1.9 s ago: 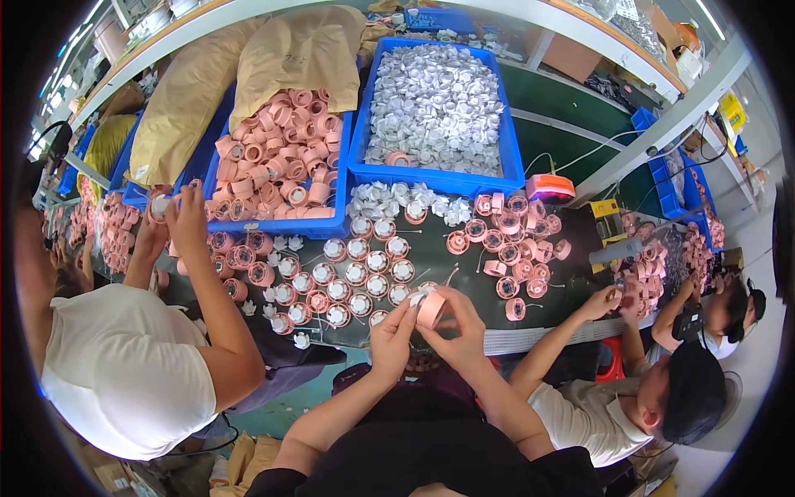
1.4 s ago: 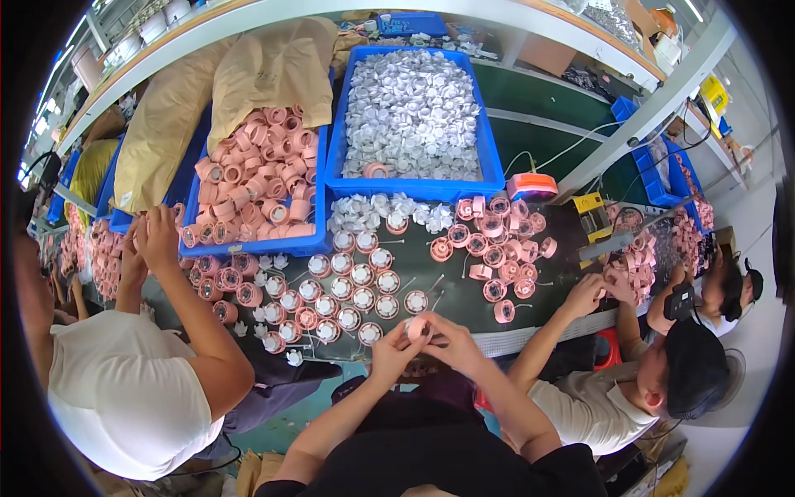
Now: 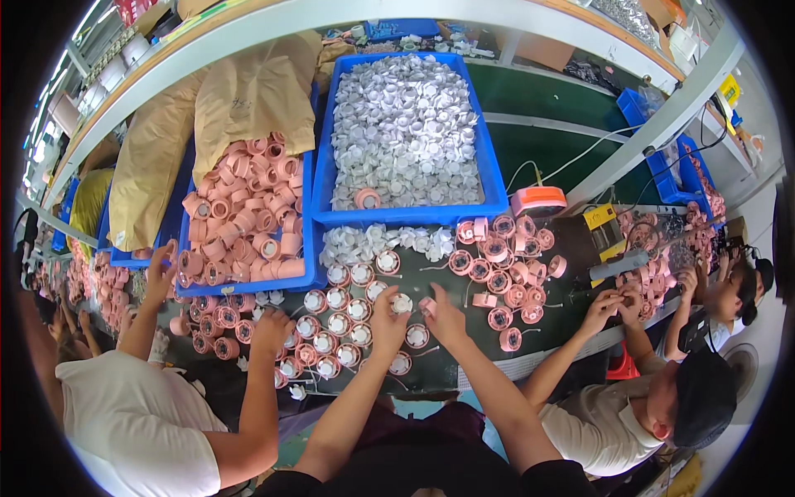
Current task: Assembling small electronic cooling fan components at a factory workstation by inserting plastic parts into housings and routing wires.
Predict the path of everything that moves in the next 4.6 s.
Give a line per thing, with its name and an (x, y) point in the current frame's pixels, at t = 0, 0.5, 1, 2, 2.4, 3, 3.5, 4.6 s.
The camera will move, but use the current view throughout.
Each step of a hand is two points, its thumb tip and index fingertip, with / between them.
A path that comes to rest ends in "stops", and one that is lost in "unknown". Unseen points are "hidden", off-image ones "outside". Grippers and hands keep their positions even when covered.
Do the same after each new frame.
pink fan housing: (429, 307) (418, 324) (407, 337) (435, 349) (426, 359) stops
white fan impeller: (401, 303) (397, 324) (397, 328) (418, 350) (426, 358) stops
pink fan housing: (499, 318) (499, 318) (499, 318) (467, 317) (455, 316) (461, 304) (407, 338) (420, 348)
left hand: (407, 314)/(397, 292) (406, 335)/(394, 310) (399, 340)/(389, 312) (437, 366)/(448, 347) (421, 297)/(427, 276) (411, 297)/(418, 284) (385, 316)/(399, 298) (405, 325)/(423, 306)
right hand: (424, 315)/(432, 295) (418, 336)/(423, 306) (406, 351)/(415, 316) (487, 308)/(498, 291) (457, 316)/(465, 300) (452, 320)/(465, 291) (402, 356)/(411, 317) (419, 363)/(426, 331)

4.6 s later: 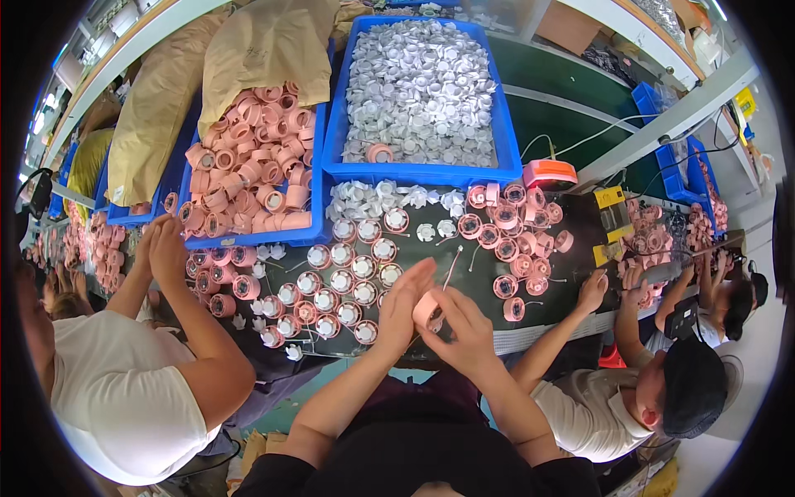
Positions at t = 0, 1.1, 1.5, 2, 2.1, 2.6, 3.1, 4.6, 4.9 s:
pink fan housing: (427, 309) (435, 324) (438, 306) (440, 288) stops
pink fan housing: (513, 309) (513, 309) (511, 308) (499, 311) (495, 307) (449, 285) (431, 312) hidden hidden
white fan impeller: (425, 231) (425, 231) (425, 231) (427, 228) (429, 229) (433, 275) (418, 296) hidden hidden
pink fan housing: (504, 286) (504, 286) (504, 286) (504, 286) (504, 286) (504, 286) (504, 286) (484, 295) (484, 289)
left hand: (415, 284)/(433, 266) (428, 302)/(445, 276) (468, 300)/(481, 277) (423, 236)/(420, 227) (425, 238)/(423, 226) (428, 282)/(423, 259) (415, 307)/(410, 278) (439, 286)/(450, 273) (444, 234)/(440, 219)
right hand: (426, 325)/(437, 291) (428, 342)/(441, 304) (501, 312)/(525, 301) (487, 318)/(508, 300) (482, 314)/(504, 291) (438, 302)/(458, 272) (424, 328)/(440, 295) (473, 302)/(493, 285) (473, 301)/(494, 278)

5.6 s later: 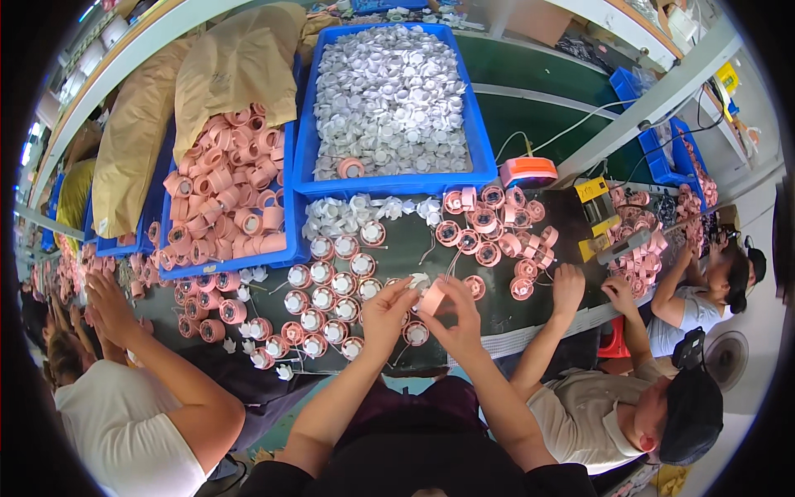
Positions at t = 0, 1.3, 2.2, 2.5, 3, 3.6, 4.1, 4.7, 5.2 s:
pink fan housing: (431, 299) (411, 263) (392, 265) stops
white fan impeller: (419, 282) hidden (392, 263) stops
pink fan housing: (473, 287) (471, 288) (449, 312) (446, 312) (421, 318) (429, 319) (432, 320) (437, 320) (433, 250)
white fan impeller: hidden hidden hidden (411, 291) (409, 304) (416, 304) (421, 303) (422, 305) (436, 242)
left hand: (413, 294)/(412, 279) (410, 276)/(409, 253) (404, 233)/(401, 218) (410, 296)/(404, 286) (404, 318)/(402, 298) (410, 317)/(411, 301) (411, 315)/(412, 298) (419, 323)/(419, 304) (430, 266)/(431, 249)
right hand: (423, 313)/(440, 282) (460, 289)/(480, 263) (441, 327)/(450, 296) (439, 326)/(452, 293) (419, 333)/(434, 297) (424, 337)/(438, 301) (426, 336)/(444, 300) (431, 338)/(449, 300) (454, 254)/(455, 231)

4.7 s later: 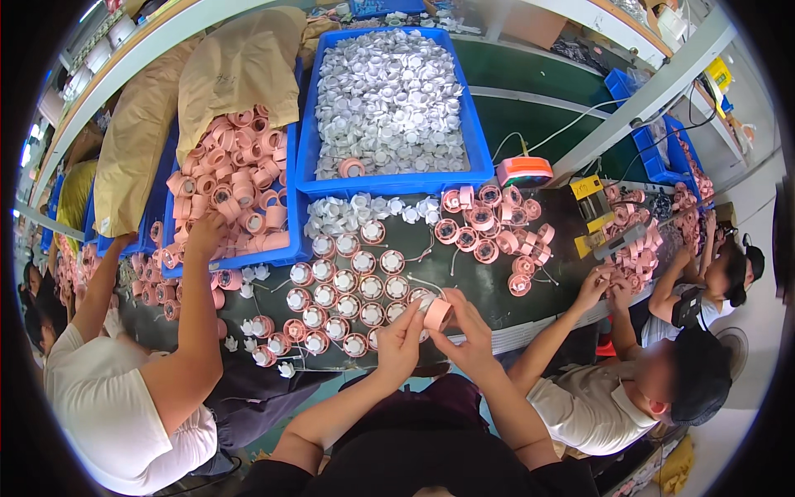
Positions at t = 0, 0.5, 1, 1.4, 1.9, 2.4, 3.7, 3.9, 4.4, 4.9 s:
pink fan housing: (437, 314) (432, 248) (419, 254) stops
white fan impeller: (422, 301) (435, 240) (418, 251) stops
pink fan housing: (446, 231) (448, 233) (453, 228) (438, 242) (432, 274) (405, 301) (413, 323) (441, 314) (473, 310) (439, 318)
white fan impeller: hidden hidden hidden hidden (419, 270) (401, 285) (413, 295) (440, 294) (440, 306) (440, 315)
left hand: (419, 318)/(419, 300) (429, 264)/(430, 247) (423, 239)/(425, 228) (428, 227)/(428, 222) (416, 282)/(412, 269) (393, 303)/(390, 287) (425, 306)/(417, 289) (458, 304)/(445, 285) (468, 317)/(476, 300) (417, 250)/(417, 239)
right hand: (432, 332)/(448, 295) (453, 252)/(453, 230) (448, 248)/(456, 222) (435, 256)/(440, 237) (425, 294)/(443, 256) (398, 318)/(415, 279) (427, 310)/(436, 279) (451, 305)/(465, 274) (463, 319)/(476, 291) (457, 264)/(458, 240)

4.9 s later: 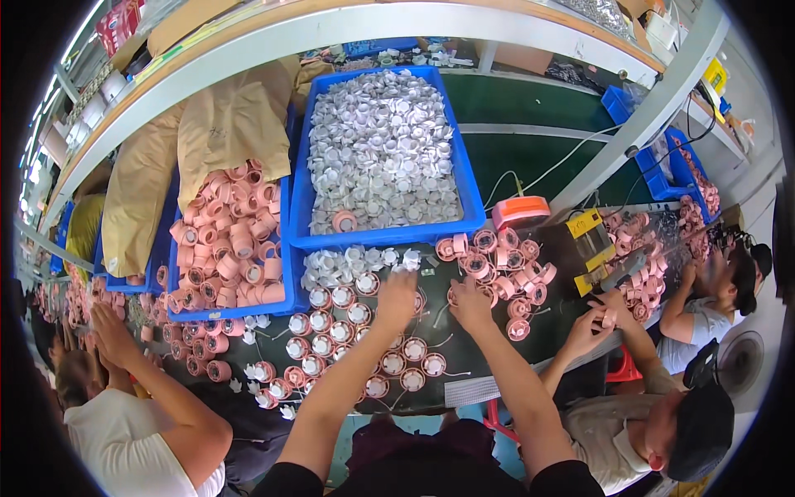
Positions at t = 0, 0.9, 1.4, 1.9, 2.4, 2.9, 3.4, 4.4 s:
pink fan housing: (456, 296) (417, 338) (403, 358) (432, 346) (435, 343) stops
white fan impeller: hidden (401, 327) (391, 343) (423, 341) (431, 339) (438, 338) stops
pink fan housing: hidden (459, 245) (459, 245) (459, 245) (470, 247) (443, 271) (400, 334) (369, 360)
left hand: (414, 296)/(413, 285) (387, 331)/(397, 326) (383, 352)/(391, 348) (437, 359)/(426, 333) (456, 330)/(459, 309) (381, 267)/(379, 256) (363, 312)/(367, 320) (359, 329)/(386, 324)
right hand: (456, 307)/(455, 283) (408, 353)/(424, 318) (399, 374)/(408, 341) (433, 367)/(436, 330) (452, 242)/(468, 242) (435, 284)/(449, 260) (394, 350)/(408, 316) (376, 372)/(381, 339)

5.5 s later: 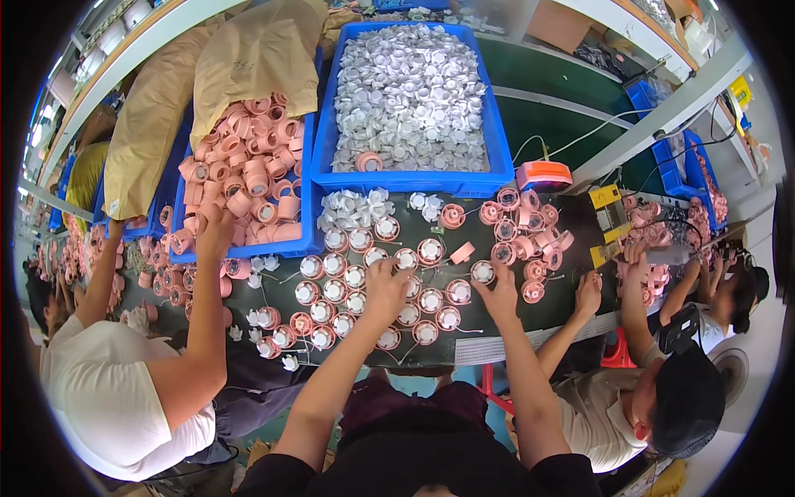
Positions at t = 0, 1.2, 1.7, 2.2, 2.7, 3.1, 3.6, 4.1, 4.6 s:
pink fan housing: (452, 216) (454, 215) (455, 247) (443, 273) (425, 292) (422, 299) (430, 313) (420, 304) (279, 278)
white fan impeller: hidden hidden (428, 214) (423, 261) (408, 276) (409, 283) (417, 294) (412, 288) (273, 273)
left hand: (407, 286)/(412, 273) (415, 233)/(419, 220) (425, 221)/(424, 215) (416, 275)/(414, 253) (401, 290)/(401, 269) (401, 298)/(398, 277) (406, 311)/(406, 290) (422, 314)/(406, 282) (292, 287)/(273, 271)
right hand: (475, 283)/(491, 262) (447, 222)/(459, 205) (446, 263)/(464, 234) (423, 288)/(447, 255) (413, 309)/(433, 271) (411, 315)/(432, 275) (418, 324)/(438, 285) (411, 321)/(430, 279) (436, 275)/(446, 247)

